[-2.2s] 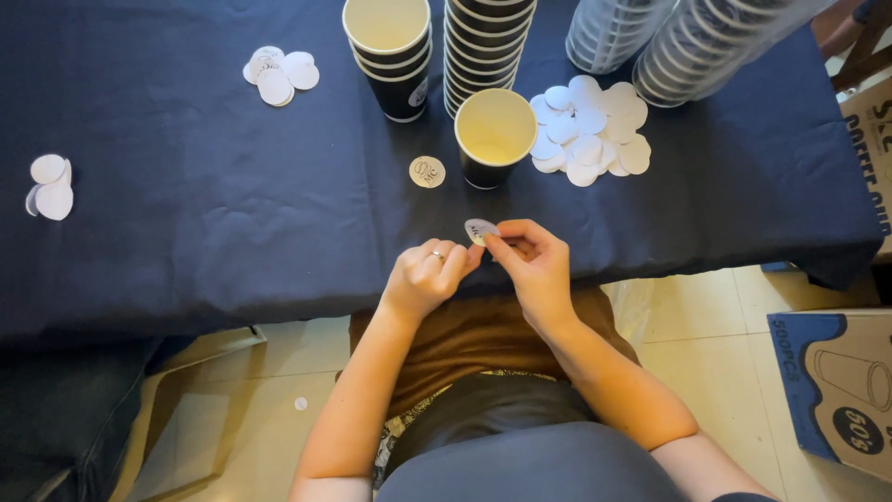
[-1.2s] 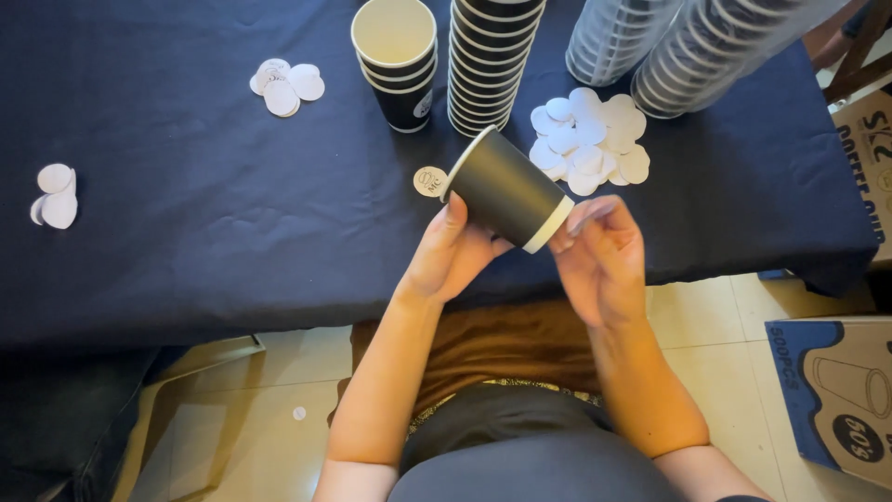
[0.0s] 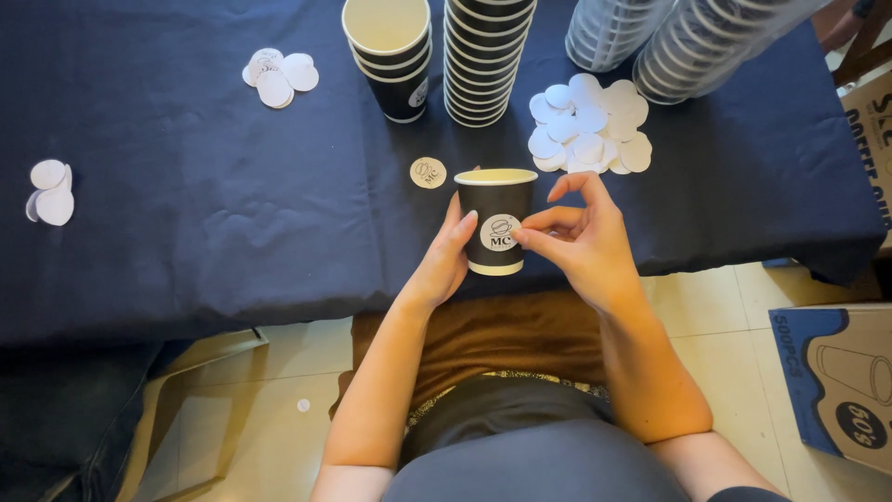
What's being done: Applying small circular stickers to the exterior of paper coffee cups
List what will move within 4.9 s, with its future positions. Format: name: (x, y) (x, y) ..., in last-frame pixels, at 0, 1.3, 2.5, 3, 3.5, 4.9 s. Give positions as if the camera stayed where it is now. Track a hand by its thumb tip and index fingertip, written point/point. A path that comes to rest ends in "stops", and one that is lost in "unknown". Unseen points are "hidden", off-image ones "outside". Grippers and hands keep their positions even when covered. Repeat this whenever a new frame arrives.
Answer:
black paper coffee cup: (495, 222) (418, 166) (382, 6) stops
round white logo sticker: (500, 233) (440, 201) hidden hidden hidden hidden
black paper coffee cup: hidden hidden hidden hidden (586, 191) (508, 182)
left hand: (478, 213)/(476, 171) (432, 184)/(384, 114) unknown
right hand: (515, 235)/(550, 196) (527, 198)/(554, 206) outside (673, 52)/(694, 30) (532, 223)/(582, 147) (479, 226)/(525, 150)

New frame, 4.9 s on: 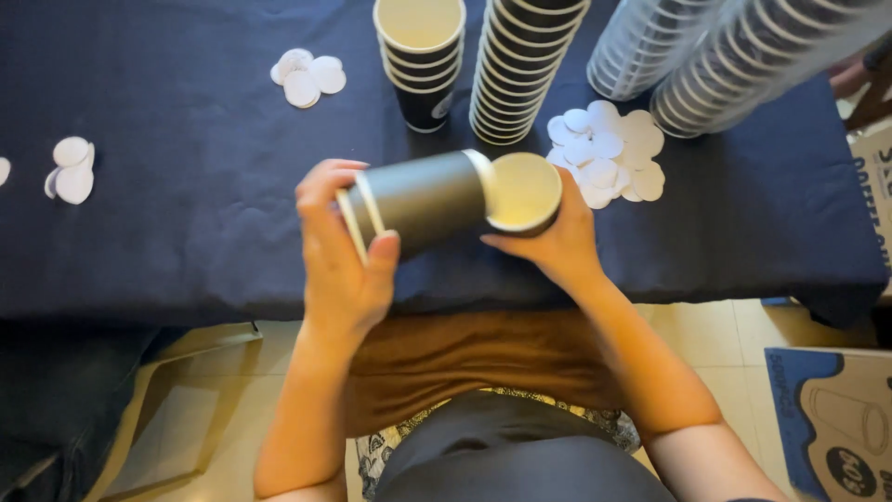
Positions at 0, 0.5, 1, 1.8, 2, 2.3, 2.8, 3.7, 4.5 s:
black paper coffee cup: (523, 198) (567, 149) stops
black paper coffee cup: (422, 204) (468, 260) (516, 251) (535, 214) (533, 215) (493, 197) (474, 155) stops
black paper coffee cup: (362, 222) (443, 270) (450, 248) (370, 159) stops
round white logo sticker: (452, 173) (452, 173) (452, 173) (437, 176) hidden hidden hidden (488, 228) (496, 234)
left hand: (391, 246)/(359, 179) (480, 285)/(465, 233) (445, 275)/(419, 230) (470, 196)/(476, 170) (468, 205)/(461, 176) (458, 295)/(451, 254) (421, 298)/(451, 295) (477, 237)/(477, 225) (496, 267)/(481, 228)
right hand: (490, 239)/(541, 169) (479, 329)/(530, 202) (476, 248)/(520, 220) (496, 240)/(566, 195) (497, 244)/(566, 195) (464, 227)/(527, 175) (474, 275)/(481, 248) (497, 231)/(499, 230) (509, 243)/(513, 237)

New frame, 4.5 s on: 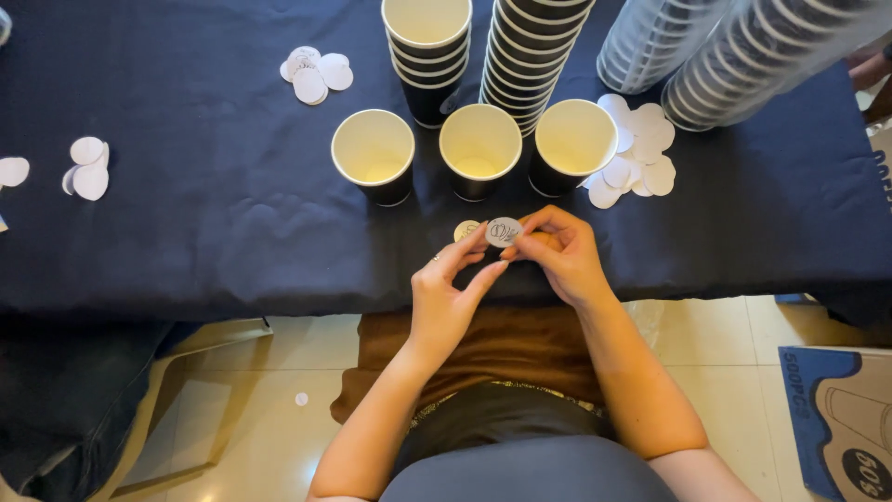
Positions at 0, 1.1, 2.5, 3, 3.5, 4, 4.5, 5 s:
left hand: (504, 265)/(488, 226) (501, 243)/(495, 225) stops

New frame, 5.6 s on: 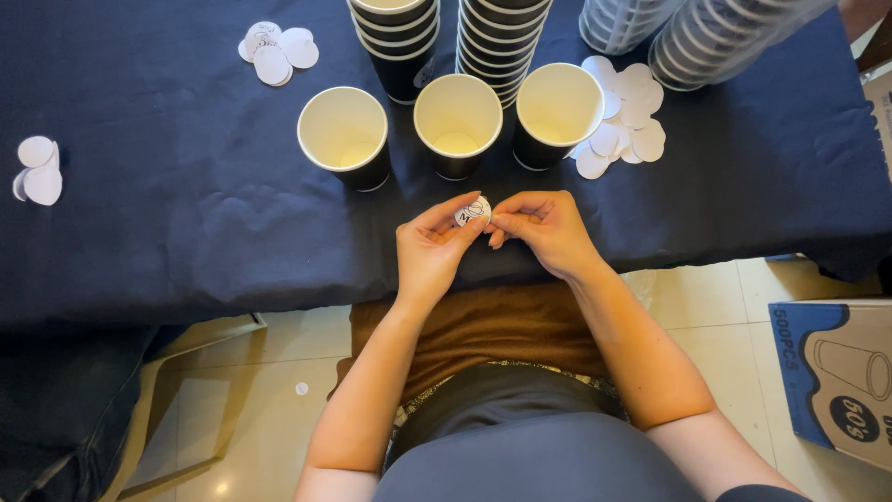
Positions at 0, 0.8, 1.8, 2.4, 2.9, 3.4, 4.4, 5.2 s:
left hand: (485, 221)/(474, 191) (485, 222)/(473, 192) (486, 223)/(474, 193) (487, 223)/(475, 193) (487, 225)/(477, 193) (487, 226)/(478, 194) (490, 222)/(485, 208) (489, 223)/(485, 204)

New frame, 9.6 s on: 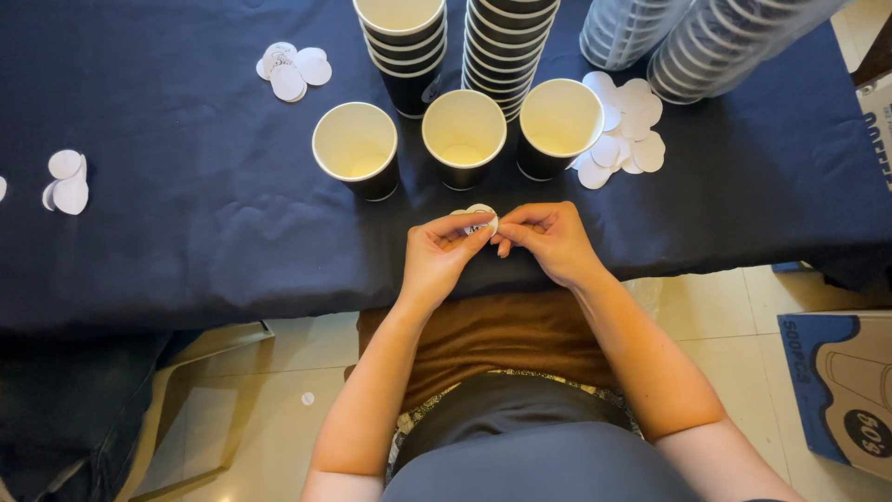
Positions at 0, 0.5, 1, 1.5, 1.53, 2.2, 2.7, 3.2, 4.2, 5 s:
round white logo sticker: (481, 220) (481, 220) (481, 220) (483, 216) (483, 216) (497, 213) (495, 216) (493, 215) (489, 217) (485, 217)

